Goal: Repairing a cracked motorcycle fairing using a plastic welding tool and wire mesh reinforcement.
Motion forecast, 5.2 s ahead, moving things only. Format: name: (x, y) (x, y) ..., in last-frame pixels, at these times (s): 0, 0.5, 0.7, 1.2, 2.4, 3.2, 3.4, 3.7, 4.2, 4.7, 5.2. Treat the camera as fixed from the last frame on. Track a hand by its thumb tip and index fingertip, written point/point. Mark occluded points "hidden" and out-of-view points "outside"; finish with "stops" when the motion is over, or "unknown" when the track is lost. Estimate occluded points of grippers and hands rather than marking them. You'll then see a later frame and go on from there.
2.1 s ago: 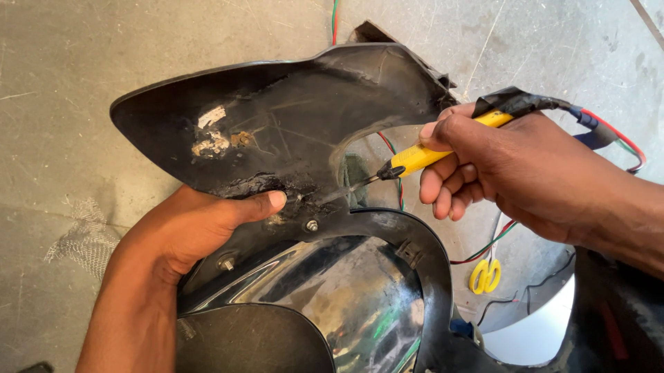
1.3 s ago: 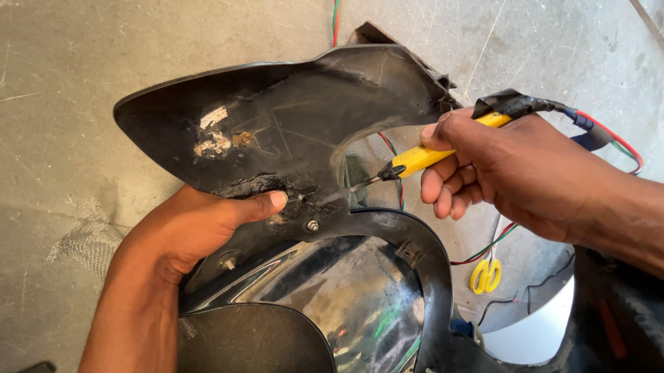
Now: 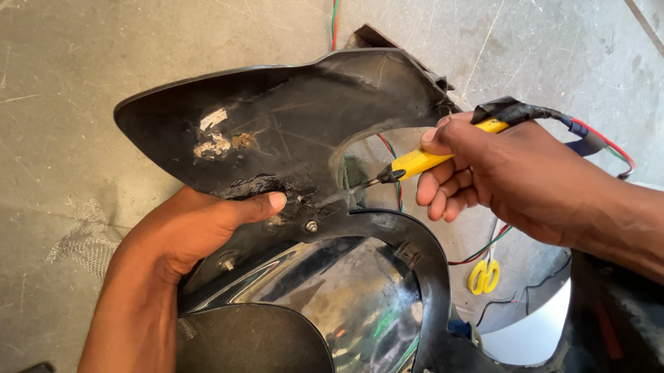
right hand: (431, 136)/(420, 169) (434, 137)/(425, 166) (438, 138)/(429, 163) (431, 140)/(423, 167) (430, 140)/(422, 169) (434, 139)/(420, 169) (437, 136)/(420, 166) (433, 142)/(419, 174) (426, 142)/(416, 170) (442, 133)/(429, 155) (434, 137)/(420, 172)

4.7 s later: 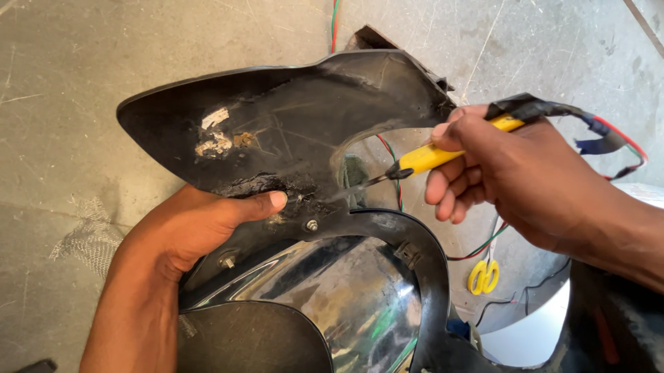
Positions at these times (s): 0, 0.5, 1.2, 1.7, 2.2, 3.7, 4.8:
black motorcycle fairing: (316, 212) (315, 212) (315, 214) (314, 212) (314, 214) (301, 211) (310, 210)
yellow soldering iron: (438, 153) (433, 156) (431, 160) (427, 173) (428, 160) hidden (429, 168)
left hand: (284, 198)/(276, 172) (280, 201)/(271, 173) (280, 203)/(271, 172) (283, 200)/(272, 170) (284, 198)/(272, 172) (262, 198)/(263, 171) (272, 195)/(263, 166)
right hand: (446, 131)/(433, 153) (438, 135)/(423, 170) (435, 140)/(420, 175) (429, 148)/(417, 184) (435, 135)/(422, 169) unknown

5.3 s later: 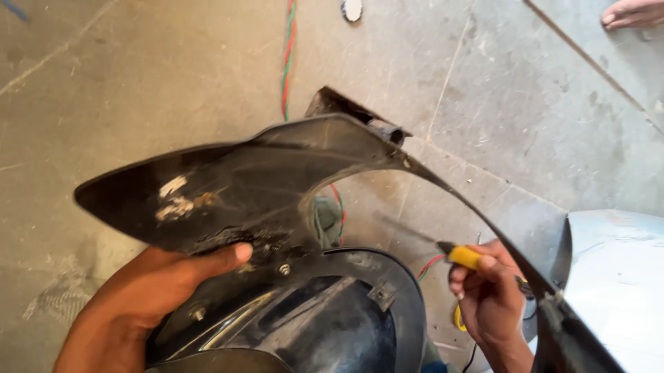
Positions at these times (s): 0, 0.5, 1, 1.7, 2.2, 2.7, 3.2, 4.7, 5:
black motorcycle fairing: (290, 260) (291, 261) (290, 264) (284, 274) (283, 281) (279, 277) (285, 286) (256, 287) (256, 287)
yellow soldering iron: (474, 260) (461, 168) (410, 157) stops
grey-green cloth rag: (327, 220) (325, 221) (325, 225) (334, 237) (343, 232) (331, 231) (343, 246) (294, 243) (294, 241)
left hand: (244, 253)/(235, 223) (243, 256)/(228, 233) (241, 264)/(228, 234) (240, 273)/(242, 240) (237, 274)/(239, 243) (233, 283)/(232, 248) (225, 292)/(232, 251) (217, 258)/(247, 261) (219, 253)/(246, 258)
right hand: (485, 261)/(470, 254) (473, 165)/(460, 160) (339, 215)/(329, 206) (354, 254)/(362, 245) (376, 229)/(391, 221) (343, 222)/(338, 206) (355, 249)/(352, 242) (273, 302)/(266, 276) (274, 293)/(264, 273)

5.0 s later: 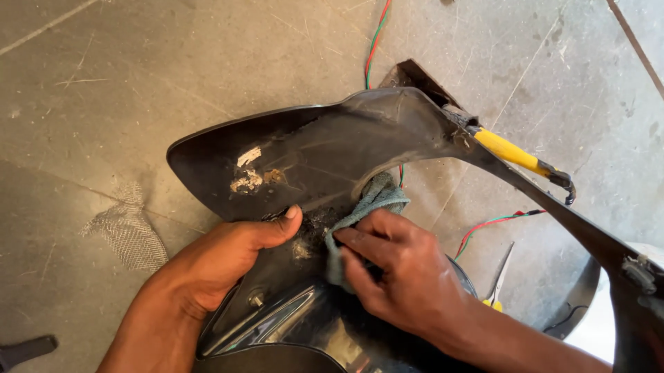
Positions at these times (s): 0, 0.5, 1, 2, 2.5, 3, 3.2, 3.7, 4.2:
black motorcycle fairing: (322, 247) (319, 235) (322, 230) (315, 235) (324, 248) (310, 245) (305, 243) (310, 240) (311, 241)
grey-green cloth rag: (368, 210) (365, 217) (365, 215) (358, 228) (400, 229) stops
left hand: (296, 204)/(311, 216) (296, 215)/(312, 221) (300, 211)/(310, 225) (292, 219)/(308, 215) (301, 223)/(300, 213) (276, 239)/(242, 214) (302, 246)/(293, 221) (301, 240)/(305, 231) (301, 241)/(305, 235)
right hand: (345, 258)/(338, 236) (333, 251)/(334, 236) (330, 242)/(335, 233) (350, 262)/(339, 238) (474, 273)/(455, 251) unknown

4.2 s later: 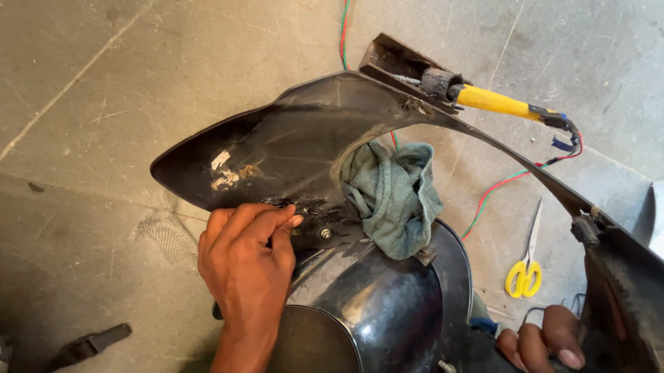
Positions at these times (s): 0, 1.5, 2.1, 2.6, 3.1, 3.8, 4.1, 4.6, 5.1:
black motorcycle fairing: (331, 225) (347, 219) (346, 188) (345, 141) (439, 149) (330, 185) stops
yellow soldering iron: (486, 99) (486, 99) (486, 99) (486, 99) (486, 99) (486, 99) (516, 59) (584, 159) (551, 124)
grey-green cloth rag: (392, 198) (392, 198) (392, 198) (392, 198) (392, 198) (392, 198) (392, 198) (392, 198) (420, 132)
small white plastic piece: outside outside outside outside (357, 12) (239, 259) (278, 234) (317, 209) (444, 166)
left hand: (289, 218)/(290, 212) (273, 262)/(248, 234) unknown
right hand: (595, 329)/(578, 355) (483, 292)/(483, 275) unknown

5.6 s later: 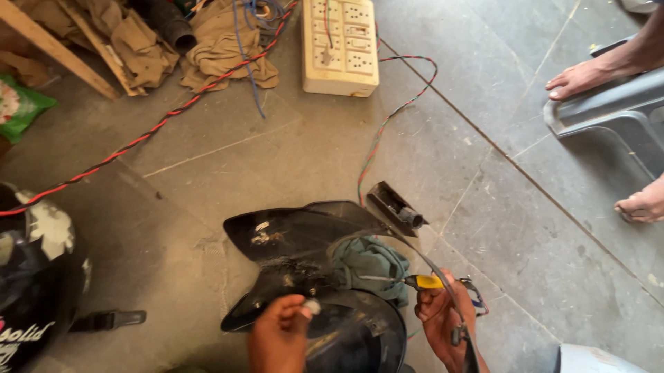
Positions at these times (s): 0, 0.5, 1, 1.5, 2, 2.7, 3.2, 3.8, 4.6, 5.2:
yellow soldering iron: (430, 282) (388, 301) (379, 305) (375, 306) (375, 309) (370, 323) (369, 325) stops
small white plastic piece: (311, 307) (303, 291) stops
left hand: (312, 310)/(308, 302) (300, 295)/(293, 290) stops
right hand: (452, 277)/(434, 275) (402, 301)/(392, 291) (391, 309)/(382, 296) (388, 310)/(380, 297) (386, 310)/(381, 302) (379, 329)/(377, 320) (378, 332)/(377, 324) (377, 332)/(376, 323) stops

